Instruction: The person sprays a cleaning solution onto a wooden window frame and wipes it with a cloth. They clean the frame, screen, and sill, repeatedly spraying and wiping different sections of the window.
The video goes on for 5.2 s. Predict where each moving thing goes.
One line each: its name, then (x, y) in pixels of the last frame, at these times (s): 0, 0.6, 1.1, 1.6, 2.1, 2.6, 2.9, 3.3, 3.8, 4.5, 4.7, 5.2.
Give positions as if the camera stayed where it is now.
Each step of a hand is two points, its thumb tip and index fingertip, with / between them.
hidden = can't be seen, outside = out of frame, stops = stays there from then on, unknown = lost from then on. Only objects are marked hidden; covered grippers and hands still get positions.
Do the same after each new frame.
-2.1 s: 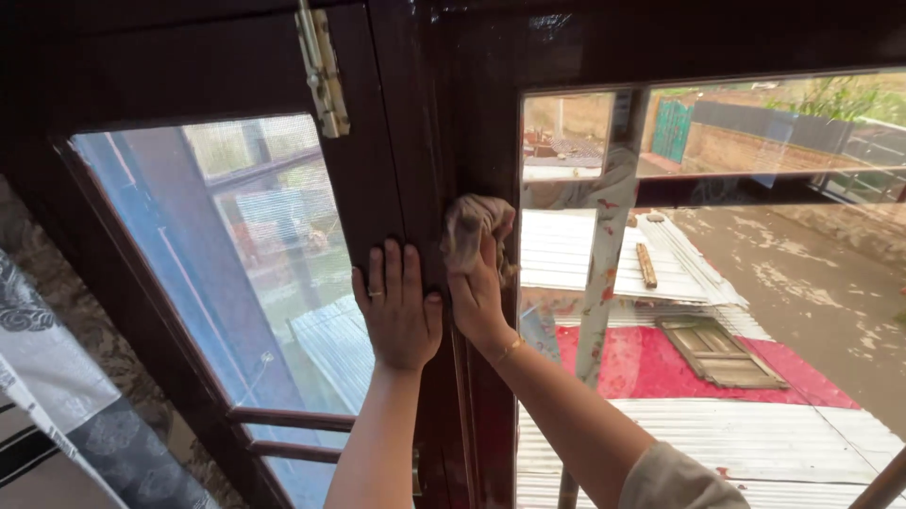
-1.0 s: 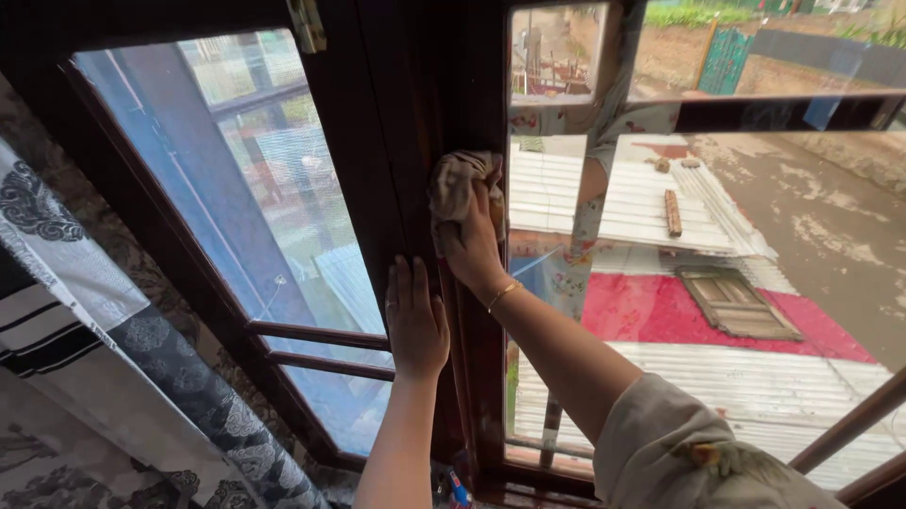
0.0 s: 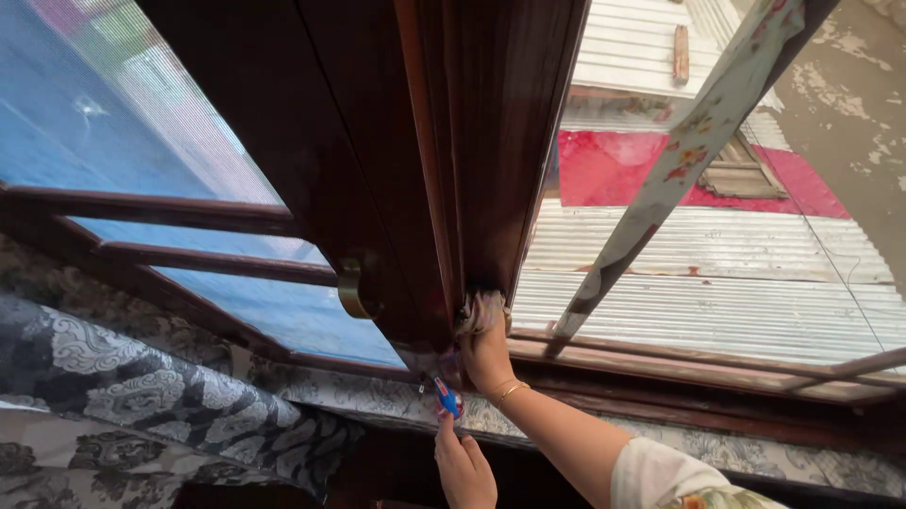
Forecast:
beige patterned cleaning cloth: (481, 312) (482, 266) (481, 311) (479, 362) (514, 374) (644, 396) (663, 421) (521, 409) (665, 436) (662, 500) (654, 506) outside
spray bottle with blue nozzle and pink liquid: (449, 403) (449, 403) (449, 403) (451, 406) (461, 406) (479, 413) (489, 407) (492, 415) (513, 413) (553, 501) outside outside
left hand: (464, 439)/(450, 412) (448, 459)/(443, 438) (446, 450)/(438, 435) (461, 417)/(434, 402) (476, 413)/(442, 407) (491, 422)/(451, 416) (490, 418)/(452, 408) (488, 413)/(462, 399) (501, 412)/(480, 396) (546, 493)/(526, 456) outside/(530, 480) outside
right hand: (471, 326)/(477, 299) (485, 295)/(499, 255) (473, 333)/(476, 315) (474, 378)/(473, 367) (517, 385)/(514, 381) (643, 415)/(645, 395) (644, 434)/(662, 427) (522, 432)/(521, 413) (672, 459)/(670, 441) outside/(643, 489) outside outside

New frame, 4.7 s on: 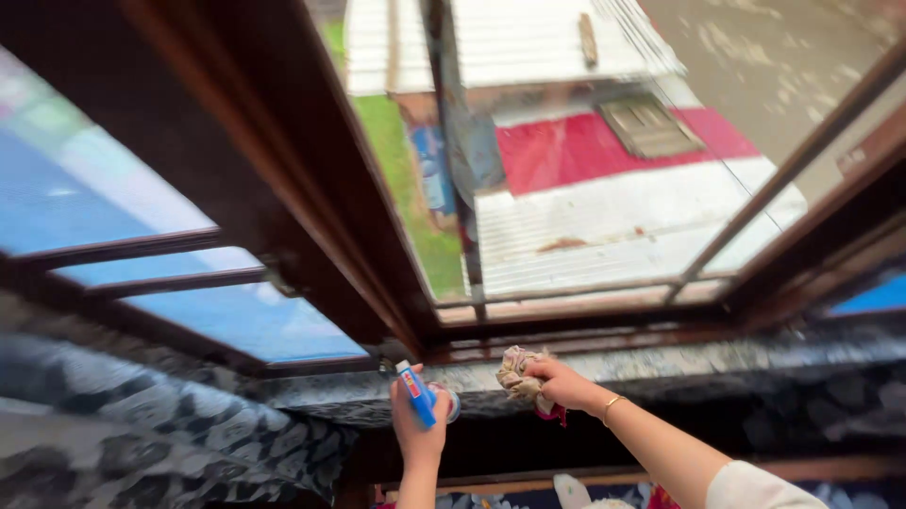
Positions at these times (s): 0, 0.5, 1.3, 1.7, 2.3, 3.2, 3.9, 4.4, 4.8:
beige patterned cleaning cloth: (521, 375) (382, 365) (304, 309) (264, 332) (237, 381) (290, 407) (340, 413) (362, 423) (371, 401)
spray bottle with blue nozzle and pink liquid: (428, 400) (338, 481) (221, 378) (107, 390) outside (95, 477) (176, 475) (224, 444) (264, 413)
left hand: (439, 393)/(422, 369) (333, 434)/(313, 416) (195, 314)/(194, 331) (65, 343)/(76, 351) outside (102, 411)/(108, 412) (155, 428)/(171, 435) (206, 420)/(211, 430) (240, 398)/(250, 400)
right hand: (547, 393)/(530, 390) (394, 359)/(398, 365) (311, 300)/(310, 308) (273, 321)/(275, 333) (244, 365)/(242, 380) (293, 392)/(292, 405) (345, 396)/(342, 410) (368, 411)/(370, 422) (375, 393)/(372, 397)

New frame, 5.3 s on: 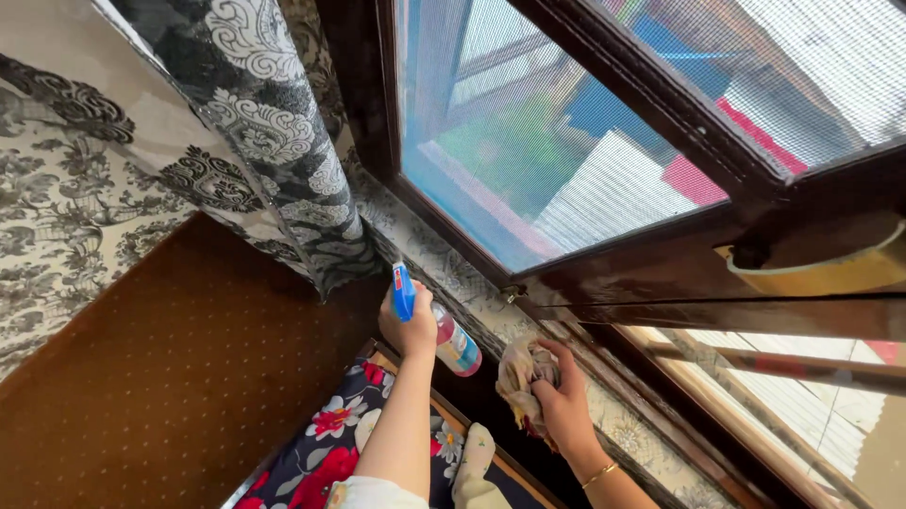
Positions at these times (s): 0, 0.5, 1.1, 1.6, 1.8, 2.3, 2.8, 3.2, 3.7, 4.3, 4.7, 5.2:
beige patterned cleaning cloth: (524, 378) (558, 415) (534, 408) (529, 405) (522, 393) (555, 389) (656, 410) (671, 406) (633, 386) (524, 343) (428, 292) (362, 183)
spray bottle with blue nozzle and pink liquid: (442, 329) (464, 376) (465, 395) (416, 352) (416, 347) (490, 402) (582, 403) (590, 387) (579, 389) (612, 390) stops
left hand: (425, 295)/(425, 289) (465, 332)/(452, 342) (461, 346)/(462, 348) (400, 301)/(399, 301) (408, 302)/(407, 300) (510, 376)/(498, 380) (614, 421)/(624, 392) (619, 403)/(643, 384) (607, 412)/(613, 382) (468, 337)/(476, 330) (412, 282)/(404, 275) (385, 198)/(366, 178)
right hand: (541, 388)/(534, 347) (573, 419)/(565, 386) (547, 408)/(540, 380) (542, 403)/(534, 377) (536, 398)/(527, 370) (568, 395)/(577, 364) (666, 420)/(674, 387) (685, 417)/(692, 385) (648, 399)/(655, 366) (534, 362)/(535, 326) (438, 317)/(451, 288) (468, 363)/(462, 352)

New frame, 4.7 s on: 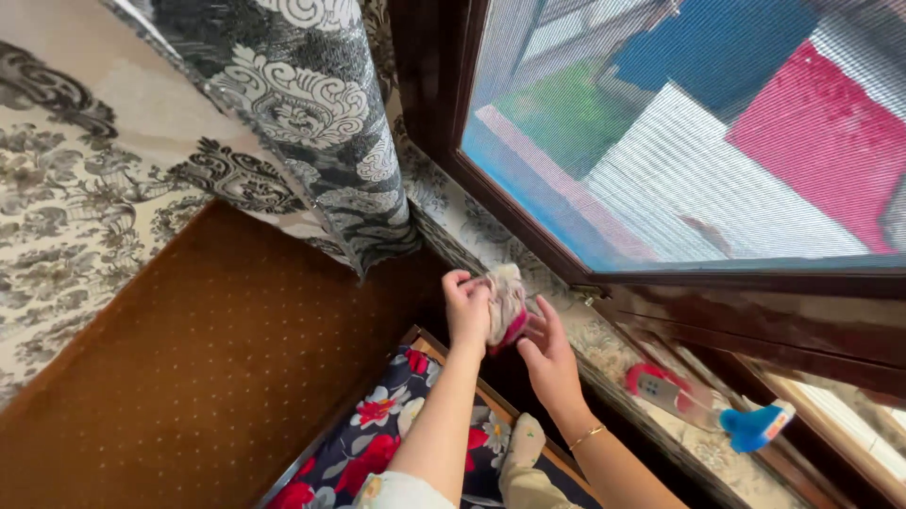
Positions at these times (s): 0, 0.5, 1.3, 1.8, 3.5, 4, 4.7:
beige patterned cleaning cloth: (504, 304) (412, 158) (553, 295) (586, 330) (488, 188) (524, 215) (579, 293)
left hand: (482, 289)/(471, 279) (439, 177)/(416, 152) (576, 315)/(562, 282) (588, 350)/(597, 334) (486, 188)/(492, 181) (534, 218)/(507, 209) (580, 302)/(575, 275)
right hand: (523, 342)/(535, 301) (540, 376)/(532, 362) (568, 424)/(558, 406) (617, 441)/(603, 422) unknown

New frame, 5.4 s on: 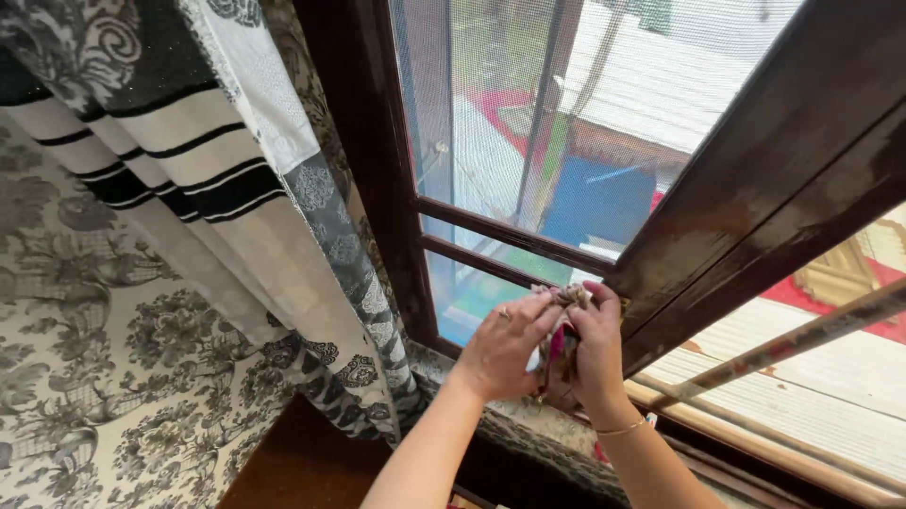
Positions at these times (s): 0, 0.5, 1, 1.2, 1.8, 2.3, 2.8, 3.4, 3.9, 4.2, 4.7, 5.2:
beige patterned cleaning cloth: (563, 328) (557, 270) (388, 218) (395, 220) (475, 243) (451, 232) (531, 270) (422, 229) (552, 281) (498, 294) (495, 275) (486, 284)
left hand: (536, 364)/(560, 308) (392, 289)/(401, 279) (344, 259)/(353, 248) (344, 256)/(351, 248) (335, 250)/(338, 253) (340, 250)/(337, 254) (335, 253)/(334, 258) (334, 255)/(333, 259) (335, 256)/(335, 258) (337, 254)/(336, 257) (337, 253)/(333, 260) (338, 258)/(336, 265)
right hand: (572, 312)/(582, 286) (520, 268)/(542, 253) (382, 224)/(381, 206) (393, 220)/(392, 213) (457, 239)/(455, 232) (450, 239)/(442, 223) (515, 263)/(513, 256) (419, 231)/(407, 218) (541, 285)/(539, 269) (485, 299)/(480, 284) (488, 278)/(485, 283) (478, 286)/(477, 275)

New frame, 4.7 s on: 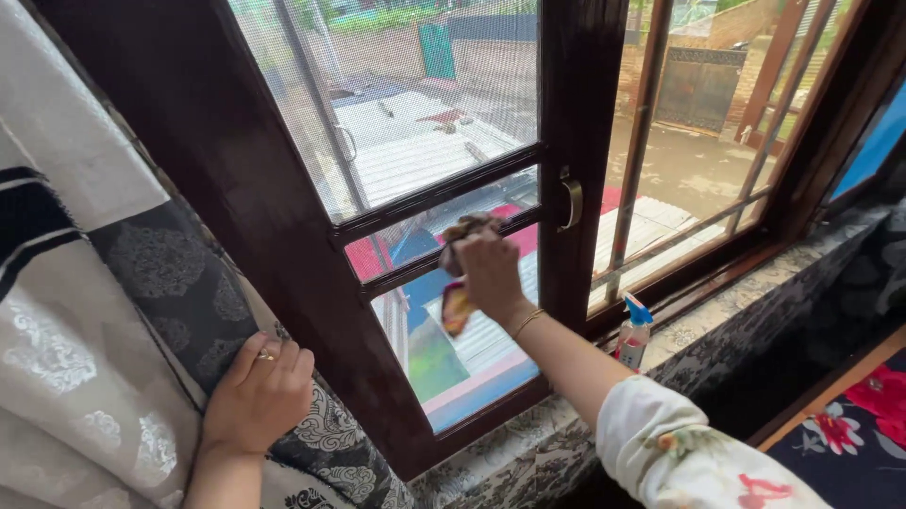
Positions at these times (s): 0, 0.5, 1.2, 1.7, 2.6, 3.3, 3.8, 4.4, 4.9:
beige patterned cleaning cloth: (467, 247) (475, 250) (271, 227) (154, 1) (496, 188) outside outside outside (566, 97)
left hand: (295, 360)/(294, 379) (303, 363)/(304, 381) (286, 372)/(283, 335) (174, 249)/(125, 176) (248, 264)/(231, 210) (438, 214)/(424, 181) (392, 143)/(388, 125) (423, 211)/(419, 179) (423, 212)/(422, 184)
right hand: (462, 260)/(466, 262) (468, 264)/(460, 250) (269, 267)/(233, 215) (122, 66)/outside (482, 204)/(475, 182) outside outside outside (529, 94)/(588, 59)

